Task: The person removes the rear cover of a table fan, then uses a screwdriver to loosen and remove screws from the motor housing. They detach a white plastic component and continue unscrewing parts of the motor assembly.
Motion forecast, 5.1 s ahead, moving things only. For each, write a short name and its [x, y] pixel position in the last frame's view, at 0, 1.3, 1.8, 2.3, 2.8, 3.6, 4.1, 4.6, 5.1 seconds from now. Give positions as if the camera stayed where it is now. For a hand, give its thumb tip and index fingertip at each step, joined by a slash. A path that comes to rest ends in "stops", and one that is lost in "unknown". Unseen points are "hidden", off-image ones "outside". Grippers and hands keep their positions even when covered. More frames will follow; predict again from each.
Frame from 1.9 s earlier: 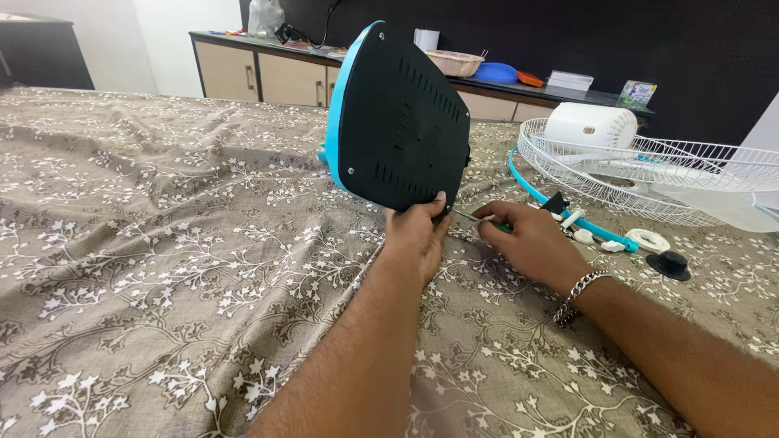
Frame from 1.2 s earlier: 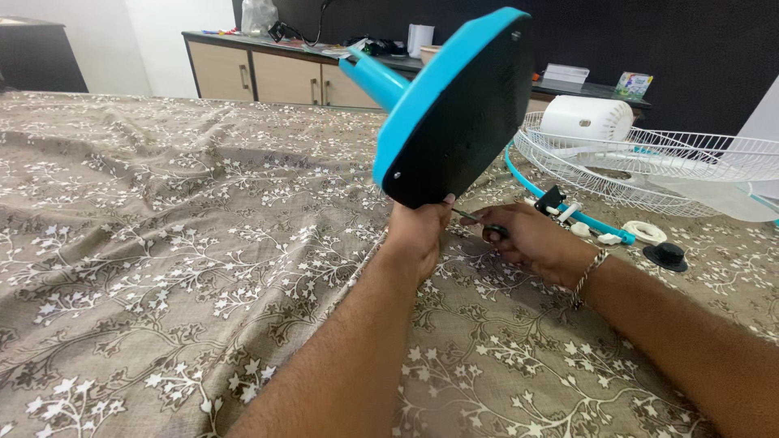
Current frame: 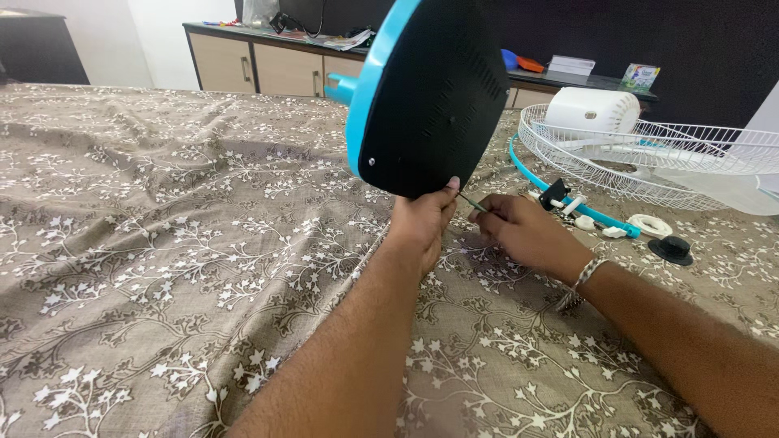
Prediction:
turquoise fan base with black bottom: [426, 97] [424, 100] [417, 100] [422, 97] [425, 98] [433, 96] [396, 89] [387, 94] [428, 151]
green-handled screwdriver: [477, 206] [475, 206] [494, 206] [494, 207] [492, 208] [488, 214] [473, 205] [489, 193] [539, 207]
left hand: [458, 187]/[430, 173] [461, 186]/[422, 162] [459, 188]/[411, 162] [459, 188]/[411, 161] [456, 189]/[415, 166] [455, 186]/[415, 160] [436, 157]/[398, 140] [371, 144]/[341, 114] [394, 199]/[421, 148]
right hand: [478, 217]/[474, 223] [487, 206]/[487, 212] [485, 207]/[487, 205] [482, 212]/[483, 203] [482, 211]/[479, 207] [479, 201]/[472, 219] [482, 208]/[475, 217] [495, 193]/[487, 209] [549, 153]/[528, 190]

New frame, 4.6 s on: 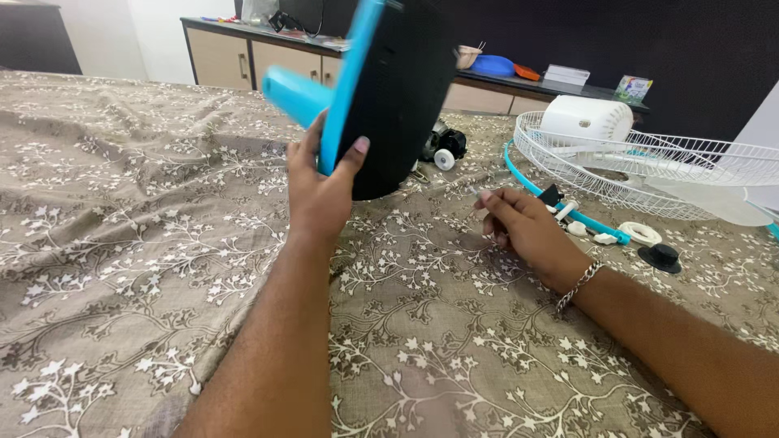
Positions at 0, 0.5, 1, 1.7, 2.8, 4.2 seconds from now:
turquoise fan base with black bottom: [380, 95] [421, 154] [427, 160] [289, 137] [209, 138] [209, 138]
green-handled screwdriver: [482, 197] [531, 211] [530, 229] [506, 211] hidden hidden
left hand: [362, 145]/[333, 115] [386, 202]/[413, 150] [388, 190]/[416, 153] [254, 137]/[233, 80] [151, 44]/[117, 22] [405, 159]/[378, 151]
right hand: [488, 197]/[479, 213] [542, 157]/[521, 194] [518, 170]/[506, 182] [501, 202]/[480, 180] [493, 216]/[500, 192] [481, 228]/[488, 222]

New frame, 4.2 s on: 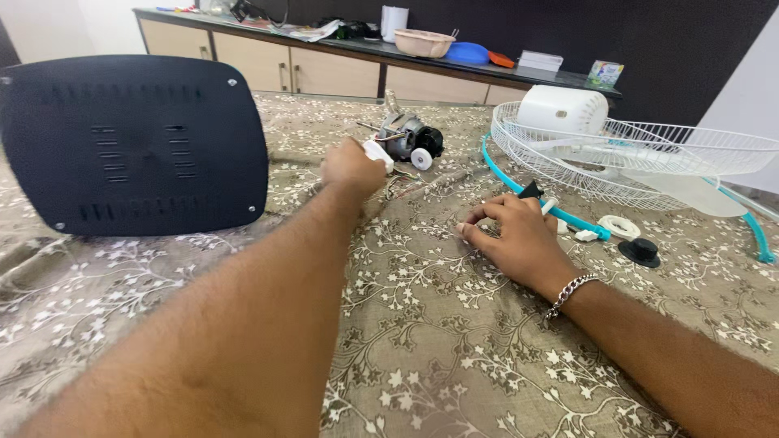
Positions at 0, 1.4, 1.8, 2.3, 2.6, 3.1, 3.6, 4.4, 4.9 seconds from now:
fan motor assembly with white mount: [405, 140] [364, 114] [369, 121] [412, 148] [426, 181] [422, 190] [425, 198] [416, 213] [427, 214]
left hand: [383, 161]/[355, 153] [366, 129]/[328, 95] [366, 132]/[331, 116] [400, 153]/[375, 129] [411, 186]/[394, 162] [406, 199]/[394, 159] [414, 202]/[409, 159] [438, 253]/[433, 191] [444, 251]/[441, 189]
right hand: [461, 234]/[470, 227] [423, 243]/[434, 237] [421, 242]/[432, 235] [434, 221]/[460, 186] [441, 231]/[461, 185] [432, 240]/[444, 212] [436, 239]/[452, 216] [458, 244]/[459, 220] [460, 246]/[463, 223]

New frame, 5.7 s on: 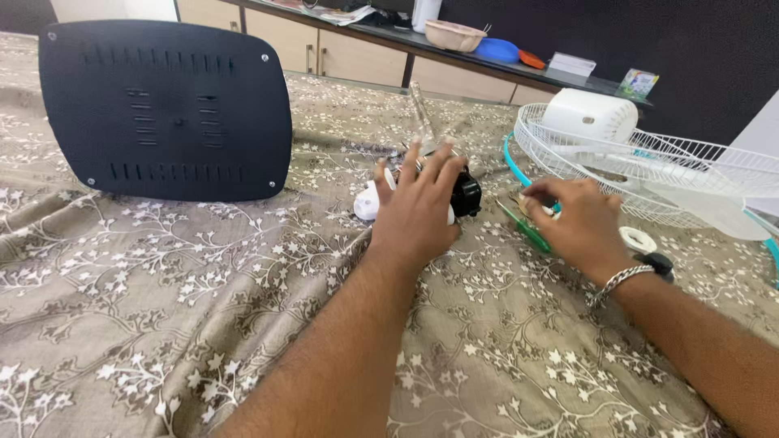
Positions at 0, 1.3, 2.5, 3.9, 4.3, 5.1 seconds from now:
left hand: [453, 233]/[460, 157] [440, 228]/[443, 157] [443, 229]/[444, 158] [451, 218]/[441, 146] stops
right hand: [529, 207]/[527, 197] [580, 221]/[557, 222] [548, 237]/[555, 226] [552, 230]/[553, 230] [548, 233]/[547, 227] [523, 243]/[534, 237]

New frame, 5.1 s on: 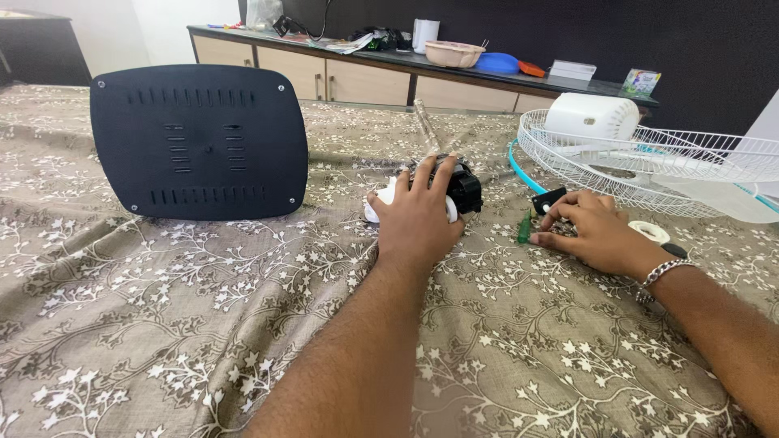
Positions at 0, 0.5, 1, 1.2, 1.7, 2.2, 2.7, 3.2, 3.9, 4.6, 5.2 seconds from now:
left hand: [460, 227]/[450, 158] [457, 235]/[451, 158] [458, 237]/[454, 157] [459, 235]/[454, 157] [458, 235]/[453, 159] [457, 235]/[453, 159] [447, 229]/[426, 161] [449, 211]/[432, 160] [428, 200]/[433, 178] [437, 202]/[440, 177] [437, 209]/[436, 182]
right hand: [535, 246]/[547, 239] [544, 235]/[548, 238] [544, 237]/[551, 234] [553, 224]/[550, 220] [545, 234]/[551, 230] [544, 230]/[556, 233] [571, 188]/[567, 202] [545, 197]/[550, 198] [529, 216]/[528, 213] [532, 213]/[527, 208] [520, 157]/[509, 155]

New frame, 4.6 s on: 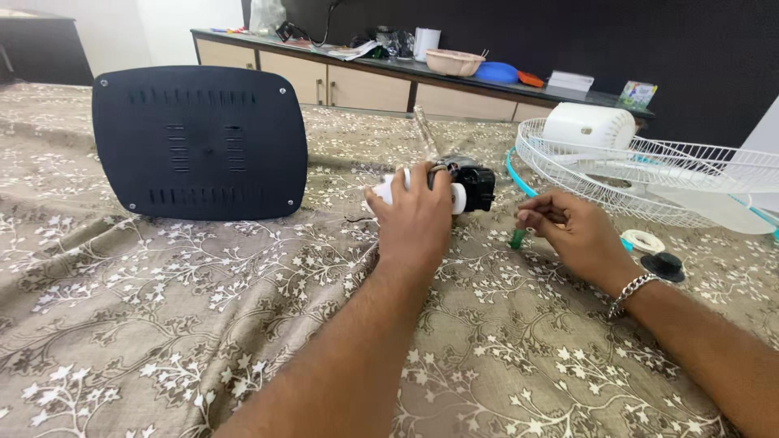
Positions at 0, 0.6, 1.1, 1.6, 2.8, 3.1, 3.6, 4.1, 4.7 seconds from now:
green-handled screwdriver: [517, 237] [517, 237] [517, 237] [517, 237] [517, 237] [524, 224] [536, 158] [515, 158] [507, 165]
left hand: [434, 205]/[437, 180] [433, 212]/[433, 186] [437, 213]/[436, 186] [439, 216]/[433, 188] [440, 224]/[429, 188] [441, 225]/[429, 187] [439, 225]/[430, 188] [444, 228]/[430, 187] [450, 232]/[434, 191]
right hand: [527, 217]/[522, 212] [516, 161]/[505, 159] [474, 170]/[469, 164] [469, 173]/[465, 168] [500, 236]/[515, 238] [506, 238]/[514, 228] [531, 158]/[530, 168] [512, 167]/[519, 152] [504, 166]/[515, 152]

